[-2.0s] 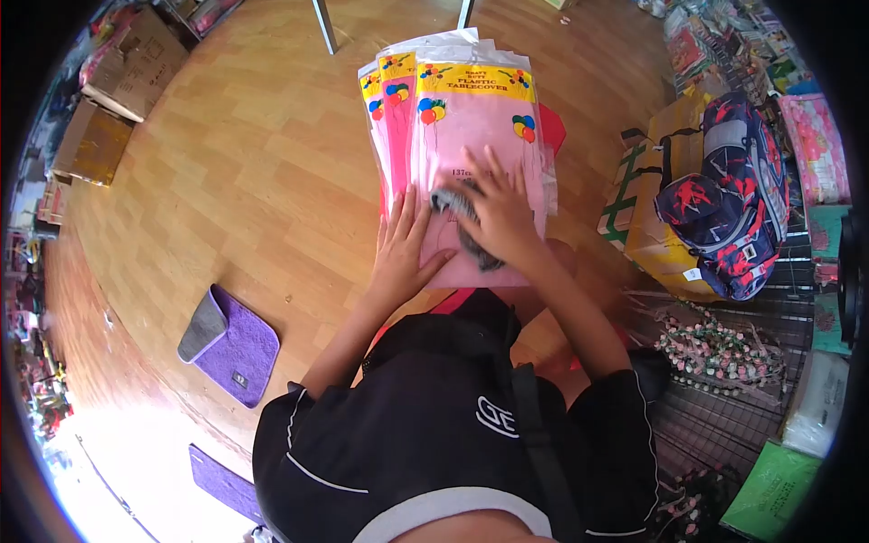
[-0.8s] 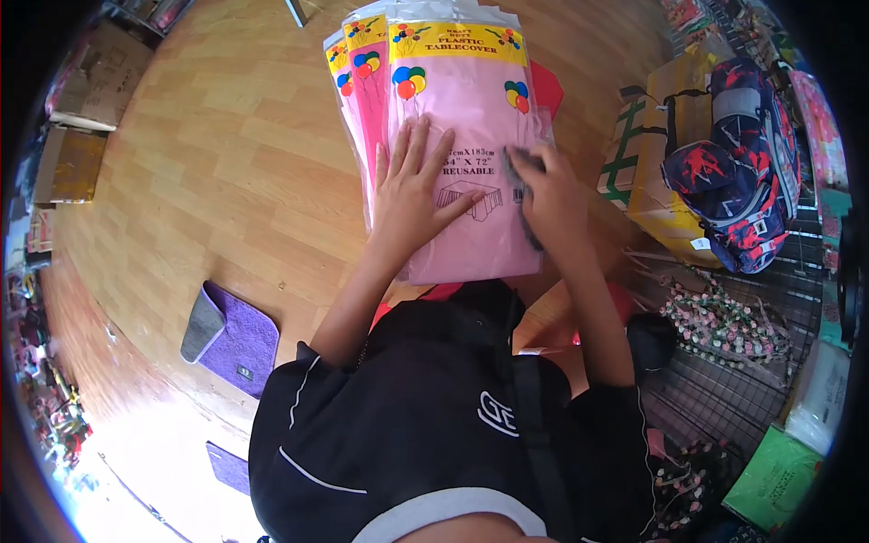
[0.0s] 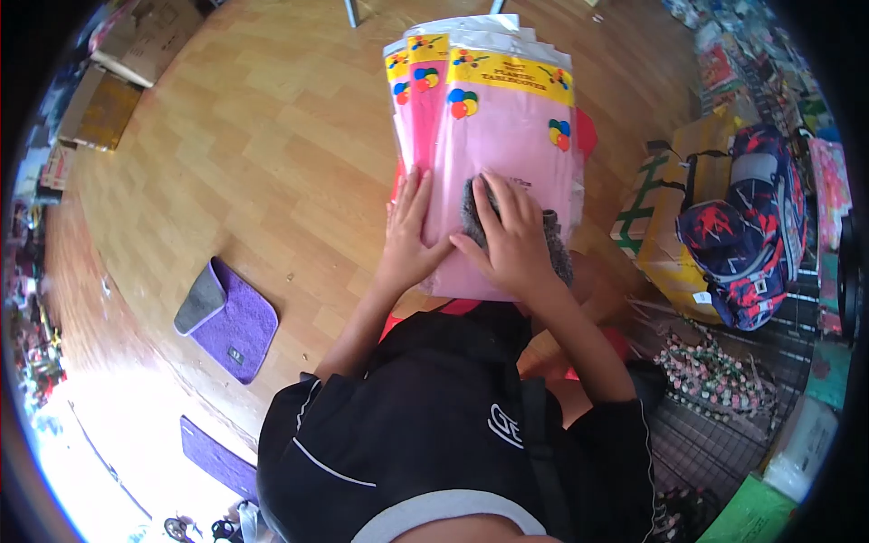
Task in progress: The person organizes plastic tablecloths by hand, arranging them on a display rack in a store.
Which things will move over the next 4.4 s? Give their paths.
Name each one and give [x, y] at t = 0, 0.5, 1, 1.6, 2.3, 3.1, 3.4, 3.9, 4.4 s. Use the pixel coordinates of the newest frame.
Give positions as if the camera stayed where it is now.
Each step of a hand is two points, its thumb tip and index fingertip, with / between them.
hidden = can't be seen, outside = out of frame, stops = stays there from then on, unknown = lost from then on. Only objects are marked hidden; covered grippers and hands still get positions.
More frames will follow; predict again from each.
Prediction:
gray cleaning cloth: [509, 227] [540, 81] [542, 142] [538, 232] [599, 411] [561, 424] [575, 441] hidden hidden
left hand: [457, 229]/[426, 172] [462, 225]/[436, 173] [461, 221]/[437, 175] [450, 214]/[443, 178] [765, 437]/[786, 429] unknown
right hand: [473, 223]/[489, 176] [524, 92]/[527, 77] [536, 73]/[540, 65] [527, 239]/[522, 208] [626, 419]/[621, 410] [581, 431]/[580, 426] [589, 455]/[591, 446] unknown

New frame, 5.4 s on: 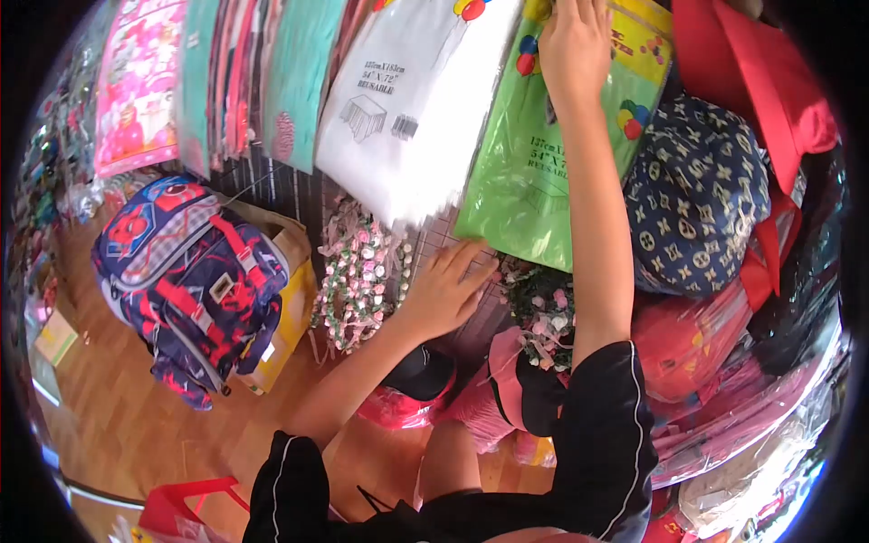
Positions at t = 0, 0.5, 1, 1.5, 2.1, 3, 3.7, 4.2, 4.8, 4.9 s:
gray cleaning cloth: [604, 94] [612, 105] [616, 21] [630, 18] [644, 20] [659, 33] [693, 49] [766, 190] [747, 208] [749, 200]
green tablecover packet: [559, 136] [559, 136] [559, 136] [559, 136] [559, 136] [559, 136] [559, 136] [578, 93] [588, 65] [595, 81]
left hand: [475, 296]/[498, 263] [607, 205]/[610, 148] [641, 105]/[597, 26] [620, 119]/[594, 57] [622, 115]/[607, 57] [624, 121]/[603, 57] [622, 119]/[599, 55] [682, 93]/[658, 97] [702, 81]/[696, 67] [713, 76]/[708, 49]
right hand: [560, 19]/outside [632, 131]/[616, 96] outside outside outside [639, 6]/[635, 10] [706, 45]/[684, 39] [769, 168]/[753, 153] [747, 182]/[729, 163] [749, 175]/[732, 157]

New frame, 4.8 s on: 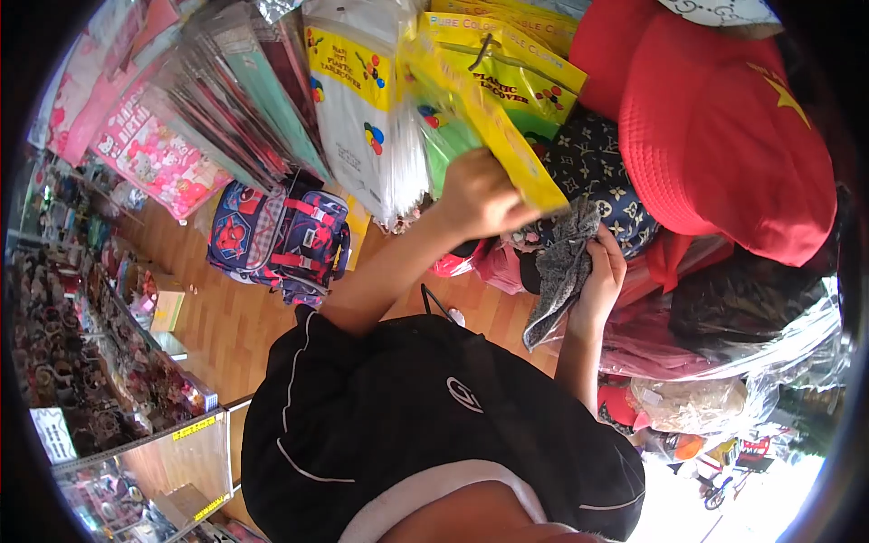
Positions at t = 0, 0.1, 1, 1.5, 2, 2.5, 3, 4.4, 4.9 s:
gray cleaning cloth: [563, 269] [568, 265] [295, 207] [247, 284] [274, 312] [224, 352] [240, 328] [217, 439] [267, 424]
green tablecover packet: [475, 129] [461, 173] [262, 288] [198, 334] [233, 352] [215, 372] [216, 413] [227, 490] [245, 483]
left hand: [535, 192]/[530, 182] [518, 216]/[517, 199] [244, 303]/[261, 277] [187, 353]/[190, 325] [190, 366]/[194, 340] [214, 374]/[221, 347] [219, 416]/[224, 385] [231, 503]/[218, 481] [254, 498]/[242, 479]
right hand: [593, 241]/[589, 217] [597, 238]/[595, 214] [279, 163]/[283, 156] [231, 263]/[225, 248] [228, 309]/[221, 289] [211, 335]/[200, 321] [222, 320]/[216, 311] [217, 435]/[207, 432] [260, 425]/[255, 423]

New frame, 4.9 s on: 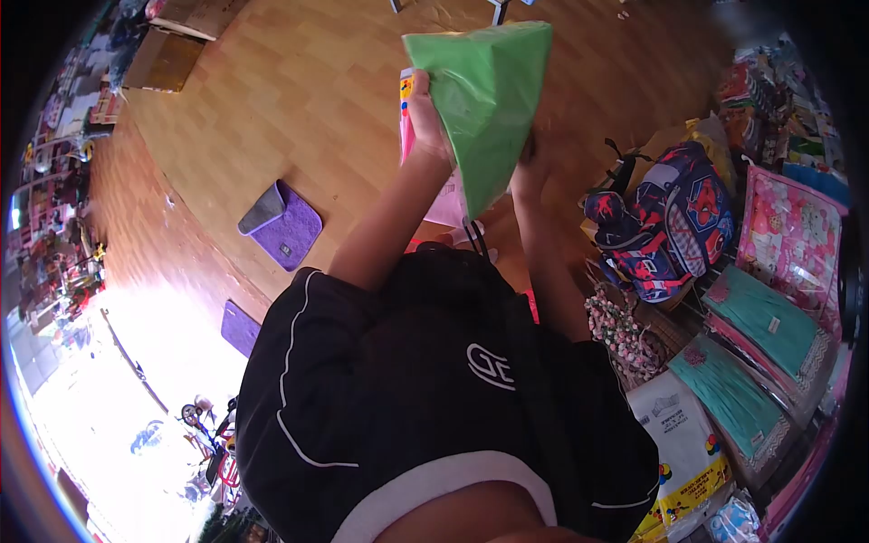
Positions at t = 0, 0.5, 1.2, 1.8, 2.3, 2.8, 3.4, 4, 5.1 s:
gray cleaning cloth: [528, 147] [546, 255] [569, 332] [581, 494] [591, 473] [559, 465] [517, 452] [594, 522] [587, 467]
green tablecover packet: [482, 109] [444, 116] [481, 158] hidden hidden hidden hidden hidden hidden
bunch of green tablecover packets: [613, 488] [613, 488] [613, 488] [613, 488] [613, 488] [613, 488] [618, 485] [633, 475] [617, 491]
left hand: [417, 65]/[459, 56] [475, 133]/[457, 114] [567, 223]/[552, 219] [638, 521]/[646, 529] [641, 506]/[650, 525] [623, 519]/[634, 520] [597, 513]/[615, 526] [625, 498]/[626, 498] [613, 504]/[618, 512]
right hand: [532, 137]/[535, 123] [563, 236]/[565, 233] [592, 336]/[593, 324] [581, 494]/[589, 502] [607, 457]/[622, 463] [621, 465]/[634, 476] [502, 448]/[519, 454] [590, 505]/[598, 529] [609, 469]/[621, 477]

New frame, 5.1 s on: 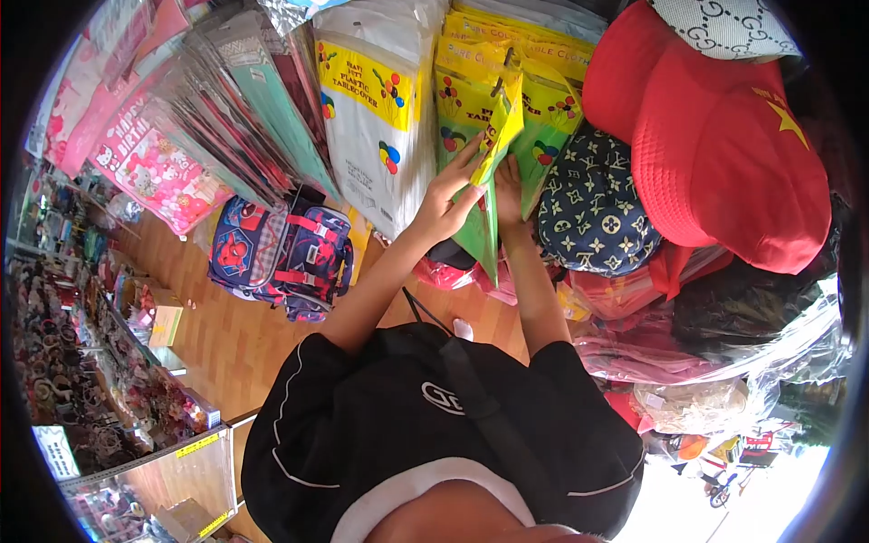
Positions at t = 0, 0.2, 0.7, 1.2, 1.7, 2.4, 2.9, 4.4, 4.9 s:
gray cleaning cloth: [506, 201] [503, 203] [543, 124] [510, 245] [526, 279] [527, 278] [503, 308] [529, 95] [502, 176]
bunch of green tablecover packets: [489, 156] [484, 163] [469, 169] [494, 160] [489, 156] [487, 156] [480, 188] [455, 175] [475, 170]
left hand: [481, 186]/[491, 158] [475, 182]/[484, 153] [462, 177]/[467, 149] [481, 177]/[480, 151] [554, 154]/[582, 138] [557, 151]/[558, 148] [511, 174]/[544, 148] [443, 170]/[471, 153] [470, 180]/[501, 170]
right hand: [481, 180]/[479, 154] [493, 224]/[485, 202] [529, 150]/[541, 106] [512, 245]/[518, 224] [555, 262]/[557, 239] [554, 264]/[554, 245] [533, 287]/[530, 255] [512, 139]/[521, 99] [467, 191]/[457, 171]

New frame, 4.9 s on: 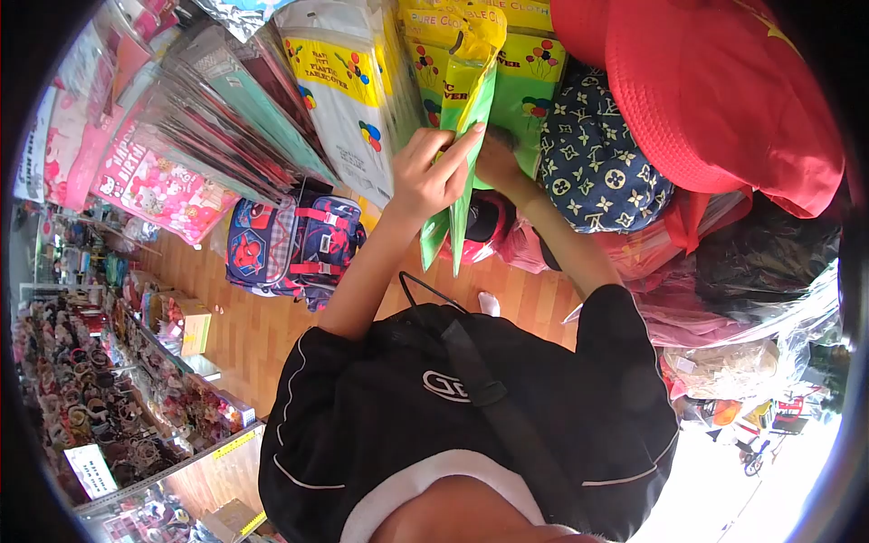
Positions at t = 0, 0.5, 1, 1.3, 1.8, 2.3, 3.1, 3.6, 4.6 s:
gray cleaning cloth: [498, 140] [517, 271] [531, 296] [528, 284] [526, 109] [504, 112] [500, 150] [498, 169] [548, 274]
bunch of green tablecover packets: [462, 136] [489, 146] [492, 138] [495, 147] [462, 148] [462, 137] [462, 139] [464, 136] [484, 152]
left hand: [451, 145]/[479, 129] [513, 154]/[532, 138] [535, 111]/[552, 89] [511, 135]/[507, 120] [448, 134]/[454, 122] [447, 125]/[454, 113] [446, 127]/[456, 114] [462, 129]/[463, 120] [476, 135]/[490, 117]
right hand: [465, 160]/[451, 140] [536, 248]/[533, 242] [554, 278]/[552, 271] [551, 271]/[549, 255] [514, 109]/[540, 86] [488, 113]/[492, 89] [480, 74]/[485, 50] [483, 189]/[477, 174] [564, 269]/[568, 251]

